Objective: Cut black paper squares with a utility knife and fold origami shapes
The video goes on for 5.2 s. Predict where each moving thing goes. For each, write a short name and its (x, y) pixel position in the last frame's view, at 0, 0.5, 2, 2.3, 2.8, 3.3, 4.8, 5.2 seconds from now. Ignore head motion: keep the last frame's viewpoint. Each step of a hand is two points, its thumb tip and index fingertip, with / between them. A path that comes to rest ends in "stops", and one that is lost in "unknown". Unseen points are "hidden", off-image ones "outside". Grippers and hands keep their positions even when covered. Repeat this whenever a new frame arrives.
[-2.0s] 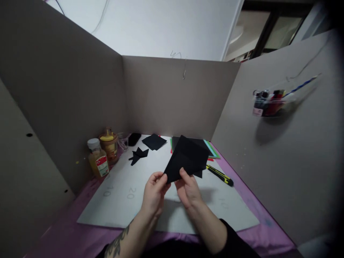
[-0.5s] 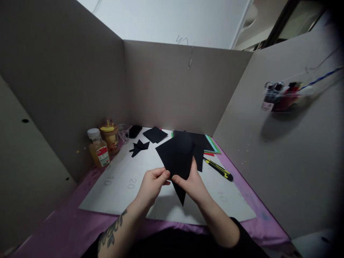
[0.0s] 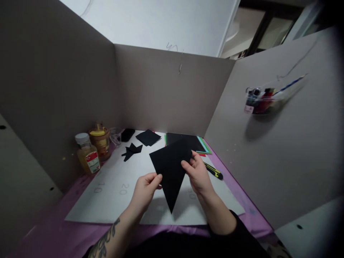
folded black paper sheet: (172, 166) (172, 166) (173, 165) (165, 155) (163, 154) (160, 150) (165, 158) (175, 169)
left hand: (163, 175)/(163, 184) (163, 172)/(164, 180) (169, 176)/(163, 187) (165, 165)/(160, 175) (163, 163)/(159, 172) (161, 160)/(157, 169) (171, 172)/(176, 168) (182, 187)/(187, 185)
right hand: (183, 161)/(186, 150) (184, 160)/(190, 147) (173, 168)/(181, 155) (170, 175)/(174, 160) (171, 175)/(175, 161) (171, 176)/(171, 172) (182, 161)/(182, 157) (182, 162)/(180, 154)

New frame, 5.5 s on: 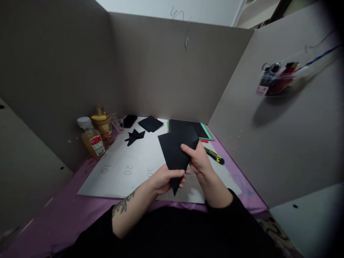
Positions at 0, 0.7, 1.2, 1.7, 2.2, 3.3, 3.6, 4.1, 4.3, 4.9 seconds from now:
folded black paper sheet: (176, 152) (179, 159) (179, 156) (180, 156) (178, 155) (175, 156) (176, 155) (176, 156) (176, 158) (174, 151)
left hand: (186, 173)/(188, 170) (178, 185)/(182, 185) (180, 182)/(184, 176) (176, 170)/(183, 172) (173, 164)/(182, 169) (166, 158)/(165, 163) (165, 157)/(165, 159) (166, 163)/(165, 161) (166, 165)/(165, 164) (163, 157)/(162, 162)
right hand: (182, 144)/(187, 133) (197, 157)/(201, 158) (193, 152)/(199, 155) (194, 151)/(200, 154) (195, 149)/(198, 142) (173, 160)/(172, 156) (172, 162)/(171, 156) (173, 164)/(171, 156) (173, 166)/(170, 158) (175, 159)/(173, 151)

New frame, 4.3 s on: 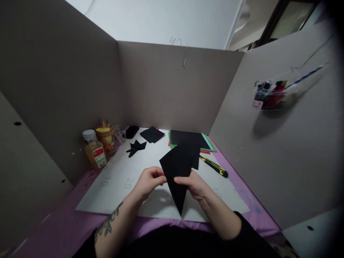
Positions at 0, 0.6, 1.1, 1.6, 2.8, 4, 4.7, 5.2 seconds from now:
folded black paper sheet: (177, 171) (176, 164) (176, 171) (177, 163) (178, 164) (178, 170) (177, 168) (177, 167)
left hand: (168, 179)/(166, 177) (165, 170)/(164, 175) (164, 169)/(162, 174) (168, 170)/(167, 172) (170, 174)/(168, 177) (173, 176)/(173, 180) (167, 173)/(164, 174) (166, 172)/(164, 175)
right hand: (175, 180)/(172, 170) (176, 172)/(175, 163) (191, 155)/(193, 157) (177, 167)/(180, 157) (178, 171)/(181, 160) (177, 174)/(178, 167) (177, 175)/(178, 163) (176, 176)/(177, 163)

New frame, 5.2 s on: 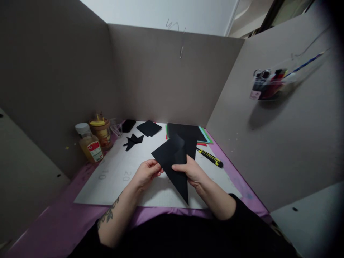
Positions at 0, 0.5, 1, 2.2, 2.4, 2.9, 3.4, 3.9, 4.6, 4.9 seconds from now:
folded black paper sheet: (174, 159) (174, 158) (165, 149) (170, 162) (169, 155) (167, 169) (170, 173) stops
left hand: (163, 164)/(161, 167) (167, 166)/(165, 170) (166, 158)/(163, 166) (165, 162)/(164, 167) (163, 154)/(161, 146) (158, 156)/(162, 153) (155, 149)/(157, 145) (156, 147)/(156, 143) (153, 146)/(152, 143) (152, 147)/(151, 143)
right hand: (173, 167)/(174, 155) (172, 164)/(175, 154) (171, 163)/(174, 157) (176, 161)/(170, 154) (178, 155)/(176, 158) (177, 164)/(176, 166) (178, 165)/(178, 169) (180, 167)/(179, 160) (179, 168)/(182, 172) (179, 167)/(183, 171)

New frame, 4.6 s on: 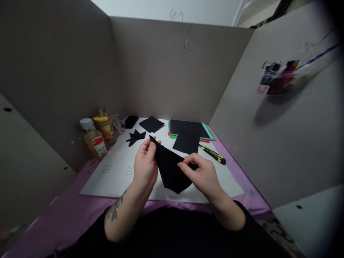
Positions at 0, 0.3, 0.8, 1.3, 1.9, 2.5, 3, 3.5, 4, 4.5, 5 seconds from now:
left hand: (155, 141)/(155, 138) (154, 142)/(153, 138) (153, 141)/(151, 138) (152, 141)/(151, 140) (148, 140)/(149, 140) (148, 139)/(150, 139) (148, 140)/(147, 137) (147, 140)/(146, 135) (147, 142)/(146, 133) (144, 136)/(141, 131) (164, 151)/(168, 148)
right hand: (181, 163)/(184, 167) (181, 162)/(185, 166) (180, 162)/(180, 154) (180, 162)/(176, 160) (184, 165)/(179, 162) (186, 167)/(180, 162) (188, 164)/(184, 160) (187, 165)/(183, 160) (189, 166)/(184, 161) (188, 169)/(183, 163) (188, 164)/(184, 159)

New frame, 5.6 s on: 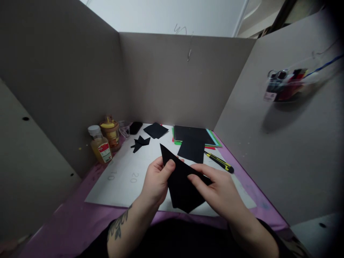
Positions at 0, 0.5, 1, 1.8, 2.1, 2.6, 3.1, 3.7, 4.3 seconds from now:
left hand: (173, 160)/(175, 159) (165, 153)/(166, 153) (161, 148)/(162, 150) (171, 157)/(169, 154) (169, 156)/(167, 153) (152, 150)/(157, 151) (157, 155)/(158, 152) (158, 155)/(159, 153) (154, 153)/(155, 153)
right hand: (192, 175)/(188, 172) (190, 176)/(188, 182) (189, 173)/(189, 181) (183, 164)/(185, 172) (183, 165)/(184, 173) (185, 170)/(184, 177) (187, 170)/(184, 175) stops

